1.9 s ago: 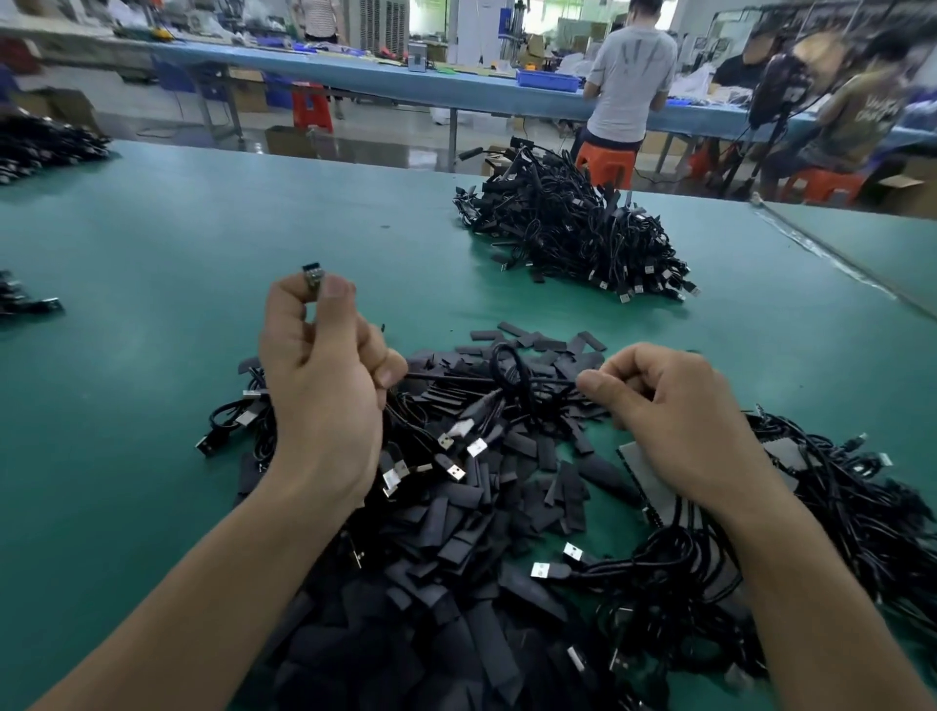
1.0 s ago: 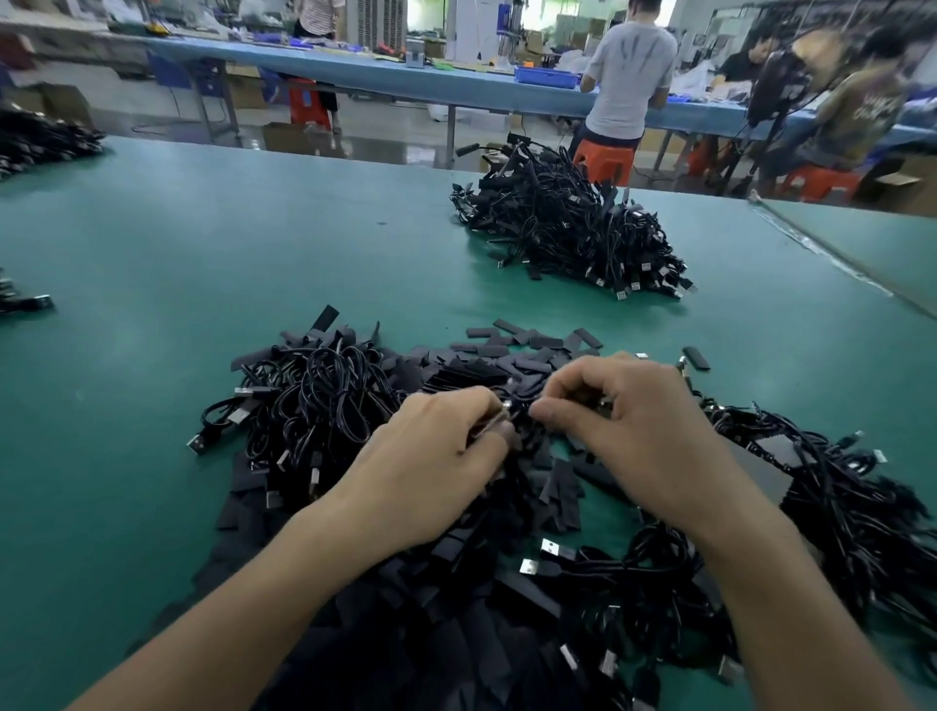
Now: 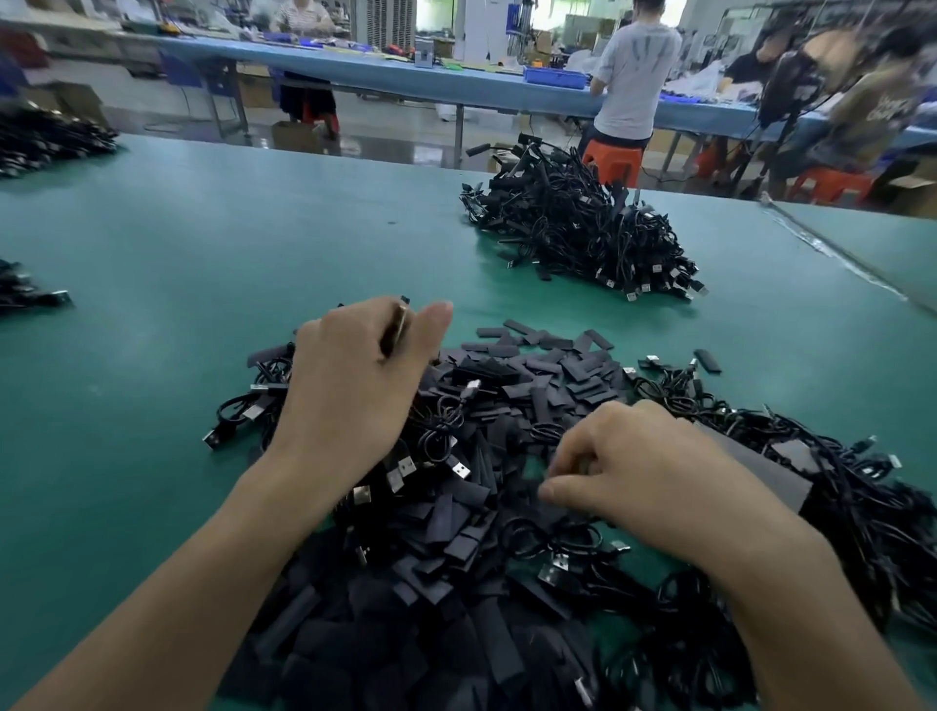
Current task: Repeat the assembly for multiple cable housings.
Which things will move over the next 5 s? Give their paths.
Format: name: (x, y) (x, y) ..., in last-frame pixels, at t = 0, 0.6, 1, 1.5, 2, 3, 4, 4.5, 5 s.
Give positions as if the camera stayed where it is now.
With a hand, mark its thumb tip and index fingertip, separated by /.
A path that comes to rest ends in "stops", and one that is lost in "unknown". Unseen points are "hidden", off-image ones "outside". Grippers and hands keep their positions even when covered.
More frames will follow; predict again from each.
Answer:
black USB cable with small circuit board: (398, 325) (457, 338) (456, 363) (463, 371) (498, 396) (513, 382) (507, 391) stops
flat black sleeve: hidden hidden (502, 421) (534, 428) (530, 400) (572, 380) (558, 393) stops
green circuit board strip with cables: (593, 469) (691, 481) stops
left hand: (447, 303)/(416, 366) (440, 336)/(466, 330) (448, 360)/(458, 376) (459, 369)/(480, 360) (523, 411)/(515, 393) (487, 377)/(493, 390) (485, 372)/(493, 402) (485, 373)/(493, 404) (490, 379)/(497, 410)
right hand: (524, 474)/(556, 485) (471, 469)/(491, 433) (502, 434)/(494, 410) (515, 450)/(523, 418) (536, 393)/(543, 392) (554, 397)/(558, 367) (539, 412)/(542, 374) stops

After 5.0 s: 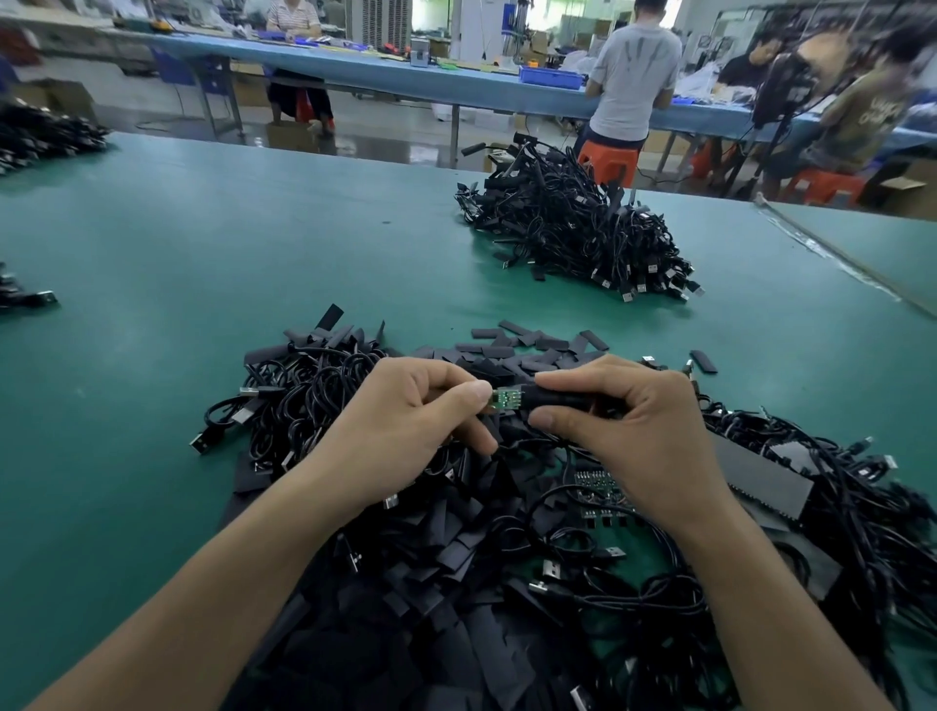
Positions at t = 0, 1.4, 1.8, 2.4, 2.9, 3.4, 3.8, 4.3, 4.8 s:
black USB cable with small circuit board: (505, 399) (498, 436) (494, 434) (498, 434) (509, 429) (506, 437) (503, 435) (496, 426) (501, 421)
flat black sleeve: (556, 400) (542, 439) (540, 437) (537, 439) (550, 435) (539, 440) (537, 438) (523, 421) (522, 421)
left hand: (483, 382)/(491, 413) (482, 416)/(486, 446) (479, 409)/(487, 442) (492, 414)/(501, 443) (502, 426)/(487, 441) (501, 435)/(493, 445) (490, 436)/(494, 442) (490, 427)/(492, 437) (494, 418)/(495, 424)
right hand: (532, 418)/(533, 374) (524, 455)/(523, 427) (518, 457)/(520, 417) (516, 453)/(517, 418) (527, 442)/(533, 414) (517, 451)/(517, 421) (520, 444)/(521, 422) (532, 428)/(548, 389) (543, 414)/(547, 407)

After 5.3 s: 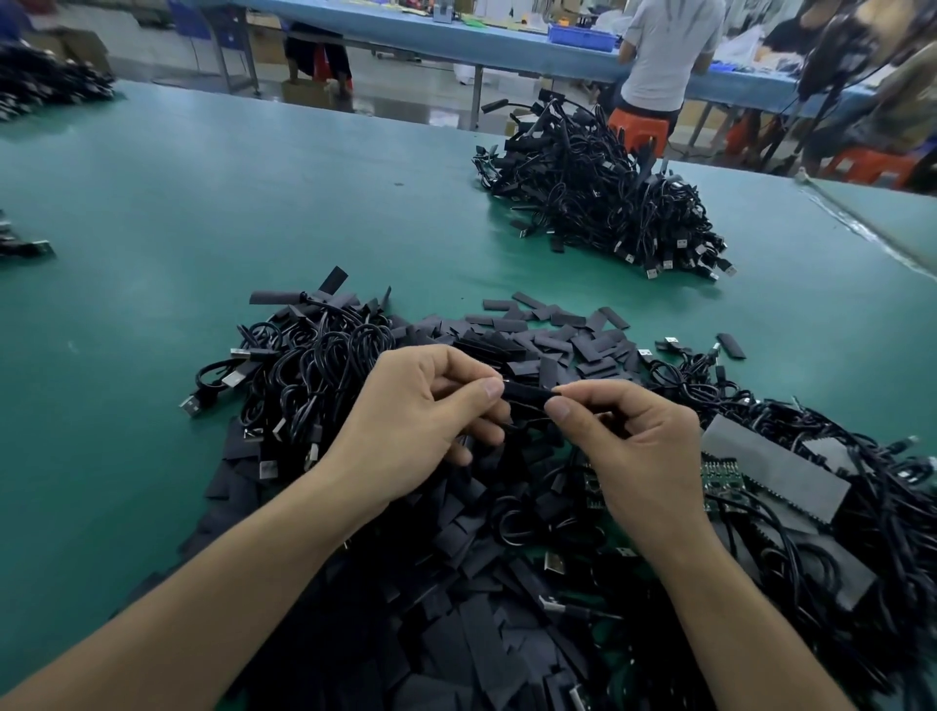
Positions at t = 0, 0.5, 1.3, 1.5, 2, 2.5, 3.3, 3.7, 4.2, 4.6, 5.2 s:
black USB cable with small circuit board: (504, 390) (412, 234) (337, 300) stops
flat black sleeve: (529, 394) (472, 190) (281, 273) stops
green circuit board strip with cables: (720, 479) (720, 479) (619, 437) (607, 414) (582, 431) (574, 446) (561, 453) (567, 460) (607, 403) (722, 372) (757, 448)
black USB cable with small circuit board: hidden hidden hidden hidden hidden hidden hidden hidden (503, 377) (169, 169) (510, 394)
left hand: (495, 386)/(496, 391) (418, 262)/(448, 315) (516, 359)/(484, 359) (582, 447)/(576, 418) (564, 444)/(553, 441) (560, 467)/(549, 466) (560, 471)/(548, 467) (563, 480)/(548, 476) (521, 395)/(524, 401) (228, 196)/(239, 217) (497, 392)/(522, 381)
right hand: (553, 402)/(555, 391) (622, 356)/(622, 344) (598, 429)/(632, 435) (595, 404)/(613, 410) (559, 433)/(562, 434) (553, 450)/(556, 459) (555, 457)/(549, 469) (560, 461)/(551, 473) (595, 397)/(592, 402) (708, 374)/(698, 375) (546, 455)/(524, 395)

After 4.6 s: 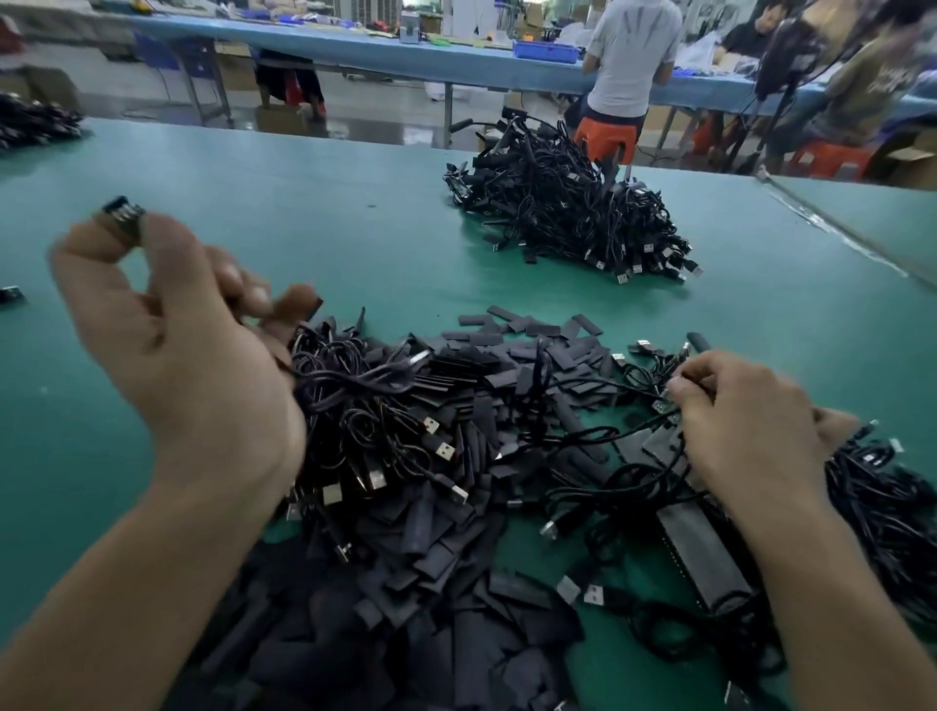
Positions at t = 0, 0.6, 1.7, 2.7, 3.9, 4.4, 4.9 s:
green circuit board strip with cables: (684, 374) (710, 444) stops
black USB cable with small circuit board: (126, 217) (483, 409) (448, 371) (465, 377) (473, 398) (474, 401) (470, 406)
left hand: (187, 239)/(201, 257) (470, 408)/(493, 396) (439, 379)/(463, 380) (462, 388)/(474, 387) (469, 411)/(464, 404) (466, 411)/(473, 407) (475, 410)/(477, 424)
right hand: (674, 375)/(664, 376) (524, 465)/(499, 408) (467, 454)/(473, 425) (511, 416)/(513, 388) (503, 446)/(503, 403) (524, 434)/(527, 431) (484, 438)/(484, 406)

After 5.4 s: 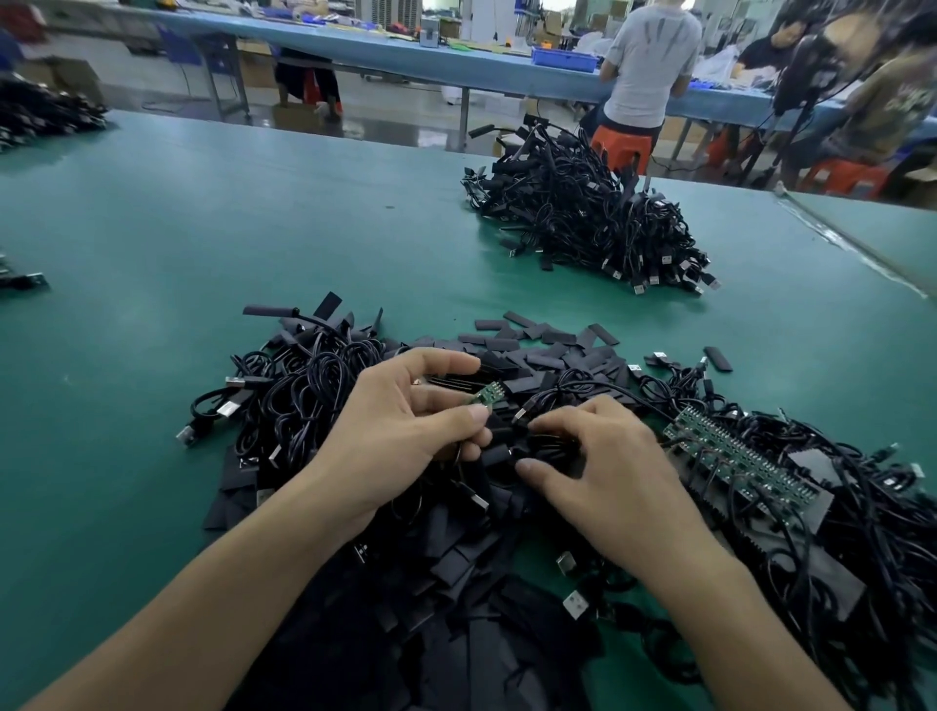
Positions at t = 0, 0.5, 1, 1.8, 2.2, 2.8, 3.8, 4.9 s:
black USB cable with small circuit board: (490, 394) (484, 383) (497, 394) (505, 407) (513, 420) (512, 433) (508, 430) (492, 420)
flat black sleeve: hidden hidden (510, 431) (561, 413) (563, 421) (565, 437) (558, 429) (523, 397)
left hand: (482, 416)/(479, 377) (480, 404)/(471, 392) (492, 416)/(479, 392) (496, 422)/(493, 418) (499, 432)/(501, 427) (499, 432)/(503, 432) (501, 442)/(500, 449) (500, 432)/(490, 448)
right hand: (516, 461)/(523, 426) (498, 462)/(491, 446) (521, 435)/(506, 422) (546, 433)/(544, 398) (551, 435)/(548, 412) (544, 460)/(536, 425) (530, 452)/(527, 405) (514, 419)/(542, 372)

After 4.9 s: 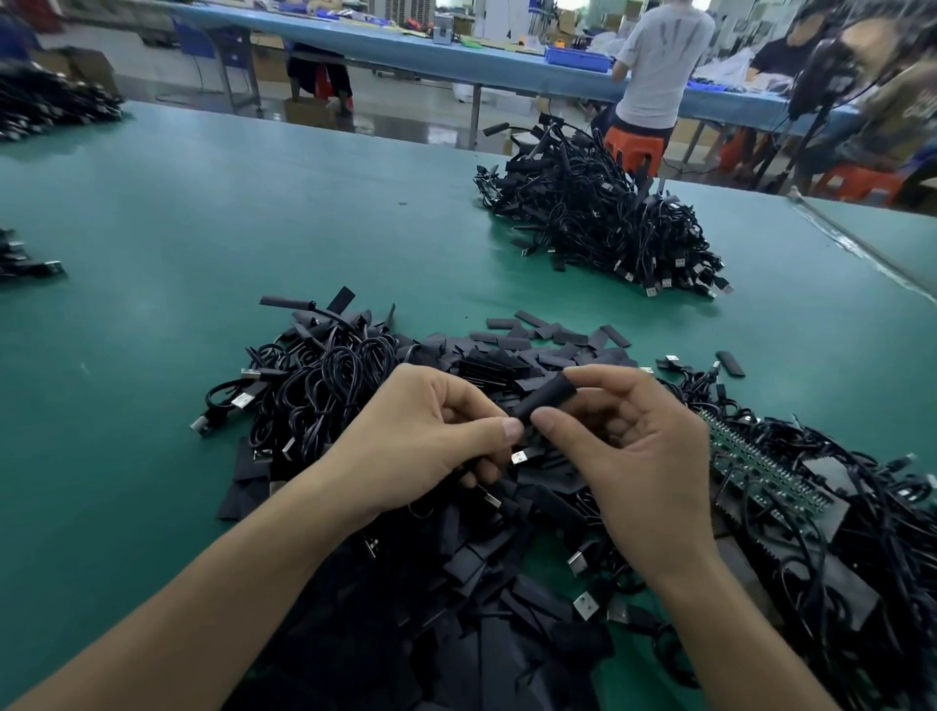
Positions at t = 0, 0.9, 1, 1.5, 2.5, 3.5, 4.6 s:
green circuit board strip with cables: (761, 469) (761, 469) (761, 469) (715, 419) (583, 437) (574, 429) (613, 440)
black USB cable with small circuit board: (512, 419) (467, 284) (393, 292) (407, 413) (355, 331) stops
flat black sleeve: (545, 397) (544, 271) (459, 281) (410, 285) (306, 295) stops
left hand: (517, 431)/(506, 447) (455, 293)/(463, 340) (396, 282)/(403, 280) (409, 335)/(376, 308) (550, 429)/(545, 425) (540, 436)/(534, 429) (525, 428)/(521, 415)
right hand: (532, 418)/(562, 373) (637, 356)/(642, 344) (636, 377)/(634, 364) (653, 429)/(677, 415) (556, 424)/(559, 429) (548, 419)/(543, 436) (572, 425)/(565, 418)

